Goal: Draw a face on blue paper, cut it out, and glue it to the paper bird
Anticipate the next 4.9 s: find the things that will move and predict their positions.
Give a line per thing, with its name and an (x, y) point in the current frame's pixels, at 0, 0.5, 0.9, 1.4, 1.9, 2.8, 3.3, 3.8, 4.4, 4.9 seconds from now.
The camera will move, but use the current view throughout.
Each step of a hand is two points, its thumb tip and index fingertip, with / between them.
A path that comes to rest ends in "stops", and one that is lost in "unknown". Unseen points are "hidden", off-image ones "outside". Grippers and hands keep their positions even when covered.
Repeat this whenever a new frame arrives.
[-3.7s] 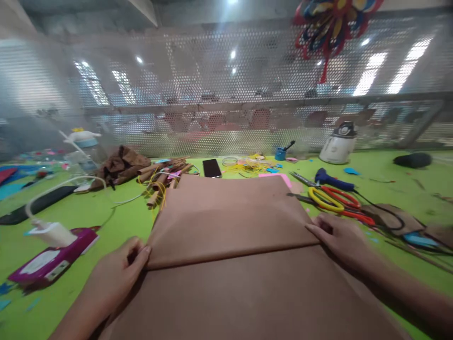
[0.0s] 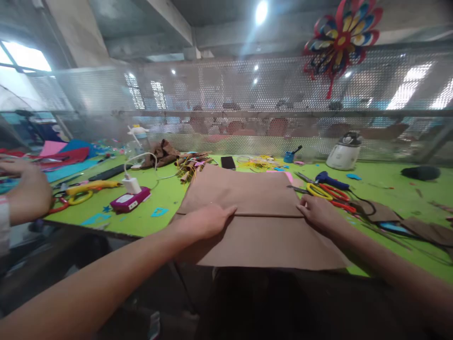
right hand: (300, 205)/(303, 209) (244, 220)/(239, 216) (234, 233)/(238, 218) (245, 228)/(239, 215) (301, 228)/(299, 216) (305, 227)/(304, 222) (304, 224)/(309, 219) (321, 207)/(322, 205) (313, 185)/(314, 181) (326, 202)/(326, 195)

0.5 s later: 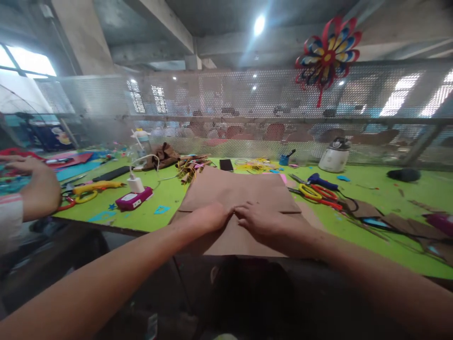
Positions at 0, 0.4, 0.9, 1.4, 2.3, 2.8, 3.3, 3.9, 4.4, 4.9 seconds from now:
red-handled scissors: (320, 200) (320, 200) (320, 200) (320, 200) (320, 200) (320, 200) (320, 200) (320, 200) (320, 200) (309, 189)
right hand: (240, 217)/(236, 213) (231, 228)/(234, 215) (241, 224)/(236, 213) (292, 224)/(291, 214) (295, 223)/(295, 219) (295, 220)/(300, 216) (310, 205)/(312, 204) (304, 186)/(306, 182) (316, 201)/(317, 196) (316, 195)/(317, 189)

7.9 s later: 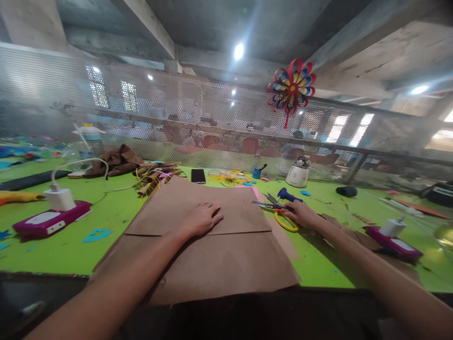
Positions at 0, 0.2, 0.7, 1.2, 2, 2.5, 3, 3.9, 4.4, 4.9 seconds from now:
red-handled scissors: (276, 208) (277, 209) (288, 229) (291, 234) (294, 237) (294, 240) (295, 242) (282, 241) (274, 242) (269, 243)
left hand: (222, 216)/(221, 209) (223, 216)/(220, 209) (224, 216)/(223, 209) (225, 218)/(225, 210) (225, 218)/(225, 210) (225, 218)/(225, 211) (225, 218)/(226, 211) (226, 219)/(229, 214) stops
right hand: (283, 212)/(283, 209) (284, 214)/(282, 211) (294, 230)/(287, 225) (297, 236)/(289, 229) (298, 238)/(289, 233) (302, 242)/(294, 239) (301, 243)/(295, 241) (286, 240)/(283, 239) (282, 241)/(280, 240) (281, 243)/(277, 241)

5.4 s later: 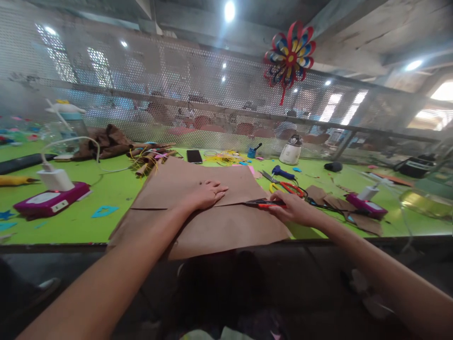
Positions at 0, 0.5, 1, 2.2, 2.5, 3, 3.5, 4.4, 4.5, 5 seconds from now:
red-handled scissors: (263, 203) (261, 206) (254, 204) (244, 207) (245, 209) (234, 208) (234, 208) (245, 213) (243, 213) (242, 216)
left hand: (224, 194)/(226, 189) (224, 194)/(227, 190) (224, 194)/(227, 190) (222, 191)/(226, 187) (222, 191)/(226, 187) (221, 191)/(226, 186) (223, 191)/(226, 188) (204, 201)/(208, 200) stops
right hand: (269, 207)/(269, 204) (269, 211)/(264, 206) (260, 209)/(255, 205) (251, 211)/(248, 209) (253, 213)/(248, 210) (241, 212)/(238, 211) (241, 211)/(237, 210) (253, 216)/(247, 212) (251, 215)/(245, 212) (251, 221)/(244, 216)

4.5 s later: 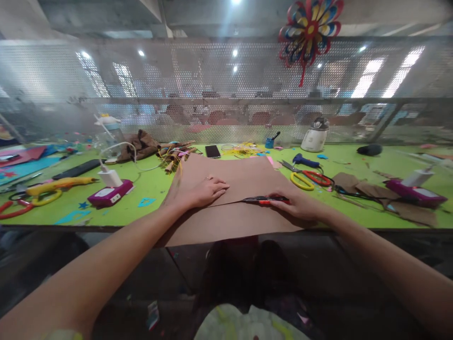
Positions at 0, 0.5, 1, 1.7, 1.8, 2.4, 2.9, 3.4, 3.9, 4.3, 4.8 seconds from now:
red-handled scissors: (263, 200) (258, 205) (245, 204) (237, 206) (237, 206) (237, 209) (228, 210) (217, 214) (206, 216) (202, 215) (200, 215)
left hand: (225, 190)/(229, 189) (224, 190)/(229, 188) (225, 190)/(229, 189) (225, 190)/(229, 188) (225, 190)/(229, 188) (202, 195)/(205, 194) (200, 198)/(205, 193) unknown
right hand: (271, 203)/(265, 200) (272, 208)/(264, 203) (255, 206)/(251, 205) (249, 208)/(246, 206) (249, 208)/(246, 206) (251, 208)/(247, 207) (246, 208)/(243, 208) (237, 211)/(236, 211) (227, 213)/(227, 213) (222, 212)/(224, 214) (218, 212)/(218, 213)

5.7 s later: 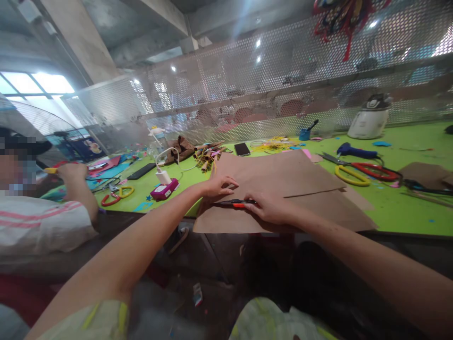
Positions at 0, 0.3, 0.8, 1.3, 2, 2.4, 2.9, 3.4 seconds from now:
brown paper sheet: (265, 176) (265, 176) (265, 176) (265, 176) (265, 176) (263, 169) (275, 169) (294, 164)
red-handled scissors: (237, 204) (238, 204) (237, 206) (288, 196) (344, 153) (368, 154) (368, 154) hidden
left hand: (233, 192)/(238, 188) (233, 192)/(238, 188) (233, 192)/(238, 188) (235, 190)/(236, 187) (257, 195)/(250, 186) (255, 193)/(250, 187) (251, 189)/(245, 179) (243, 189)/(240, 186)
right hand: (243, 206)/(244, 205) (244, 207)/(245, 206) (243, 211)/(244, 208) (293, 198)/(283, 195) (340, 163)/(342, 161) (314, 166)/(315, 162) (326, 155)/(327, 154) (336, 148)/(328, 146)

